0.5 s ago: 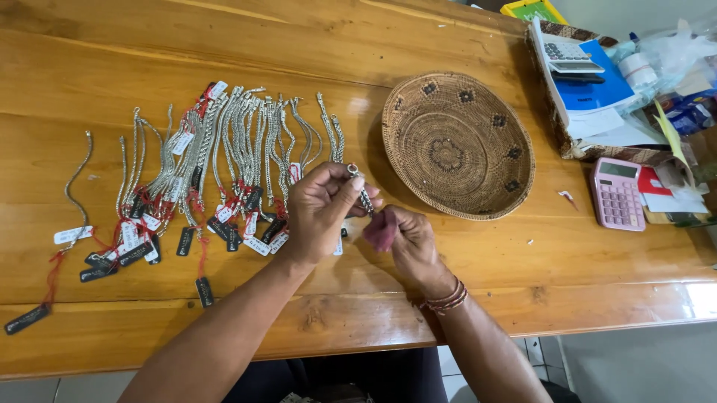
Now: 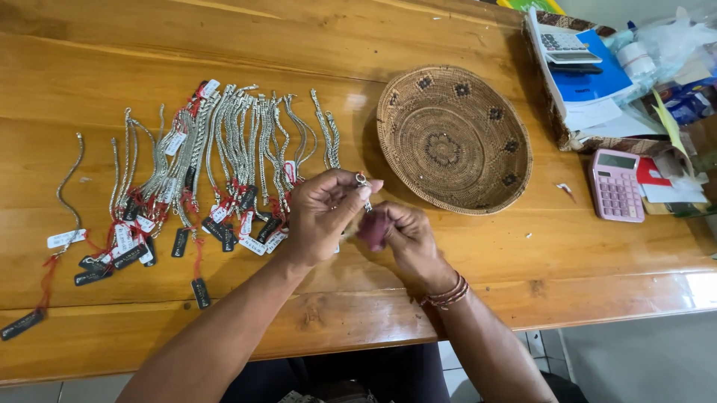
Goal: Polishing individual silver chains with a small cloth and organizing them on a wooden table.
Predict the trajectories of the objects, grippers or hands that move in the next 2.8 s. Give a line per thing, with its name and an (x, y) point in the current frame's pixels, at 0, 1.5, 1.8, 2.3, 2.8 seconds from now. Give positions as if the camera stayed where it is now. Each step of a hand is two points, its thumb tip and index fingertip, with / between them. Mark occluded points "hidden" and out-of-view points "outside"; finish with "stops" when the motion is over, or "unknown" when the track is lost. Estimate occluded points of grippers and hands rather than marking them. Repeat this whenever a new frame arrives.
small maroon polishing cloth: (374, 228) (387, 221) (380, 229) (378, 222) (373, 239)
right hand: (376, 215)/(369, 237) (386, 211)/(382, 206) (386, 211)/(378, 215) (382, 205)/(376, 220) (376, 212)/(369, 223)

